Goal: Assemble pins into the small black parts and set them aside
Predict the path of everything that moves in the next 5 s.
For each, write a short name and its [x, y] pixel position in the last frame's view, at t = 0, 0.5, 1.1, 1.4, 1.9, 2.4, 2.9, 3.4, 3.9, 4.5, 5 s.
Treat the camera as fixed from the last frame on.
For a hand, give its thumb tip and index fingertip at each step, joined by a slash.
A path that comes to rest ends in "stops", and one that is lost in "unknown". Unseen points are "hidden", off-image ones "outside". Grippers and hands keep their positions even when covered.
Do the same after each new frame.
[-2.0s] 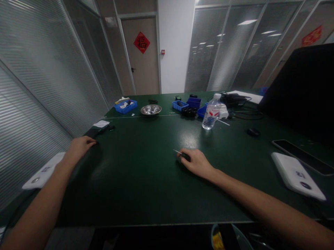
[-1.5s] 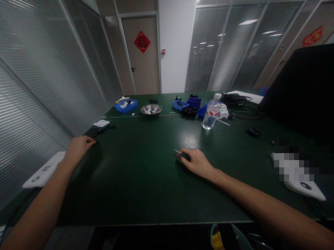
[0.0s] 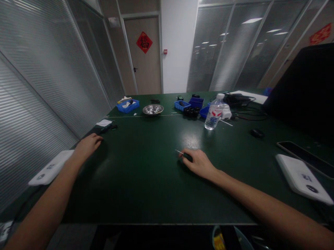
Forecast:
small black-handled pin tool: [186, 156] [185, 156] [186, 156] [185, 155] [186, 156] [186, 156] [186, 156] [186, 155] [186, 156] [186, 156] [182, 167]
small black plastic part: [101, 140] [102, 140] [101, 141] [96, 140] [96, 138] [98, 139] [99, 139] [108, 139] [109, 139] [111, 139] [161, 165]
left hand: [101, 142]/[103, 140] [101, 141]/[103, 140] [101, 141]/[101, 141] [102, 139]/[100, 140] [103, 138]/[99, 140] [103, 140]/[101, 139] [103, 140]/[101, 141] [107, 140]/[107, 140] [109, 140]/[110, 139] [112, 140]/[112, 139] [169, 172]/[170, 162]
right hand: [184, 159]/[180, 157] [184, 159]/[180, 157] [184, 159]/[180, 158] [184, 159]/[180, 157] [184, 159]/[180, 157] [184, 159]/[180, 157] [184, 159]/[180, 157] [184, 159]/[180, 157] [184, 159]/[180, 158] [184, 159]/[180, 158] [179, 169]/[177, 169]

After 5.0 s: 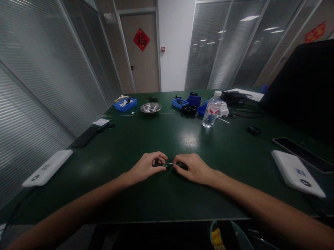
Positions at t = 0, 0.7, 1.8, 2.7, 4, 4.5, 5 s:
small black-handled pin tool: [180, 165] [180, 166] [180, 169] [180, 161] [183, 159] stops
small black plastic part: [159, 163] [159, 165] [160, 168] [161, 165] [104, 142] hidden hidden
left hand: [167, 170]/[168, 160] [166, 170]/[168, 166] [165, 172]/[172, 167] [165, 170]/[171, 161] [106, 144]/[107, 141] [89, 144]/[90, 141] [90, 145]/[91, 143]
right hand: [176, 167]/[175, 167] [176, 168]/[176, 169] [173, 171]/[172, 170] [178, 163]/[177, 160] [179, 160]/[179, 159] stops

